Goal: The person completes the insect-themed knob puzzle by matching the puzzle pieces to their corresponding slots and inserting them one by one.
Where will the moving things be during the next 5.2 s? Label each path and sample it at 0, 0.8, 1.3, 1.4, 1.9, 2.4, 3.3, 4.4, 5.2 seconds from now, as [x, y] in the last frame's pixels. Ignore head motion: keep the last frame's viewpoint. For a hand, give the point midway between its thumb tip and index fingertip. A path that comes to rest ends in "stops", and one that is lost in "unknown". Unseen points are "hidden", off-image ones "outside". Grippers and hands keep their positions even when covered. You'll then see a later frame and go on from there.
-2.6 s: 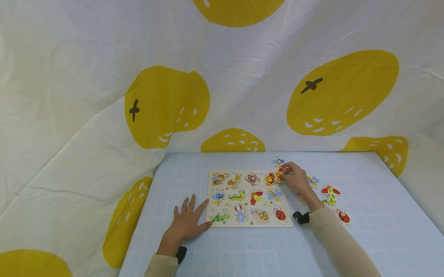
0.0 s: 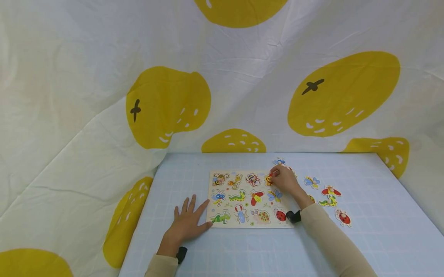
blue dragonfly puzzle piece: [280, 162] [278, 162] [279, 162] [279, 162] [278, 162] [278, 162] [271, 167] [250, 180] [232, 188]
right hand: [272, 176] [282, 162] [283, 161] [283, 161] [280, 161] [280, 162] [273, 167] [251, 180] [232, 188]

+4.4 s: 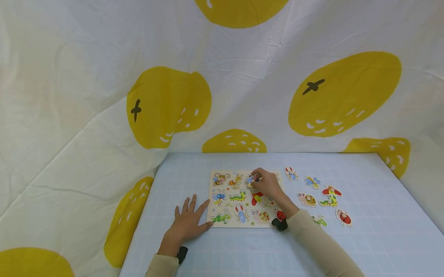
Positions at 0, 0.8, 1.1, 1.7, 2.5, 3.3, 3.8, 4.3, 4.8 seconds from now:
blue dragonfly puzzle piece: [250, 180] [233, 188] [226, 191] [219, 195] stops
right hand: [251, 180] [232, 188] [225, 191] [217, 195] [215, 197] [216, 196] [226, 193] [237, 192] [249, 192]

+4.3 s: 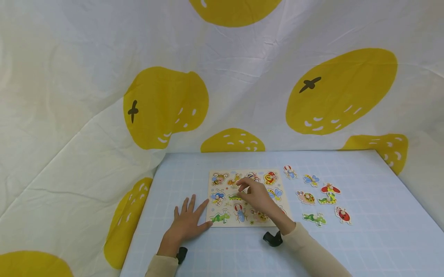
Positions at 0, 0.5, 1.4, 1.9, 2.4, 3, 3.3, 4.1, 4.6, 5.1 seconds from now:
green caterpillar puzzle piece: [327, 199] [327, 199] [327, 199] [327, 199] [327, 199] [326, 200] [326, 200] [326, 200] [320, 197] [305, 196]
right hand: [236, 191] [247, 191] [290, 189] [314, 192] [329, 191] [331, 196] [330, 198] [330, 199] [324, 196] [307, 195]

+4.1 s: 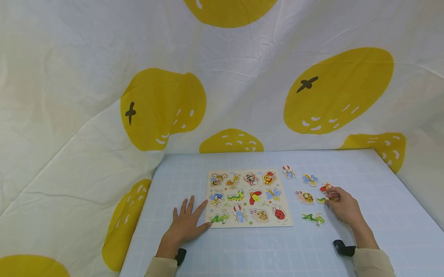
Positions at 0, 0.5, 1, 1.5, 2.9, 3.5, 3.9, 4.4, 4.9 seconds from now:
green caterpillar puzzle piece: [324, 199] [318, 196] [304, 196] [283, 198] [257, 198] [244, 193] [236, 196] stops
right hand: [328, 198] [323, 196] [306, 195] [287, 195] [256, 197] [240, 193] [234, 193] stops

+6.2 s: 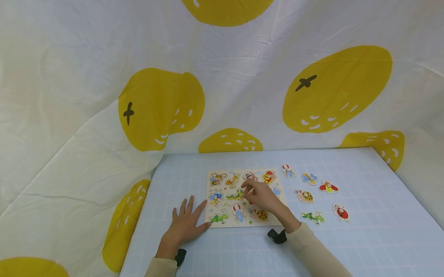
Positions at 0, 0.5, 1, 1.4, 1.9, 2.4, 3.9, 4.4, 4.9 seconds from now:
red-winged yellow firefly puzzle piece: [329, 187] [329, 187] [329, 187] [329, 187] [329, 187] [329, 187] [328, 185] [325, 184] [307, 184]
right hand: [242, 194] [255, 192] [269, 192] [288, 189] [317, 184] [328, 181] [334, 187] [330, 183] [308, 182]

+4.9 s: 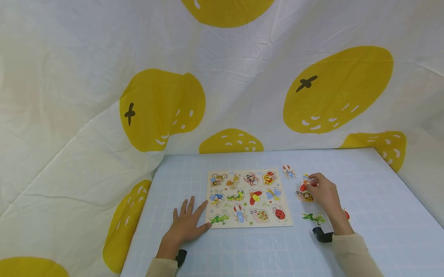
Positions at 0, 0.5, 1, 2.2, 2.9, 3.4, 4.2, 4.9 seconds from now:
red-winged yellow firefly puzzle piece: [307, 185] [291, 187] [273, 191] [255, 196] stops
right hand: [309, 183] [291, 184] [272, 187] [253, 192] [251, 193] [251, 194] [259, 187] [273, 183]

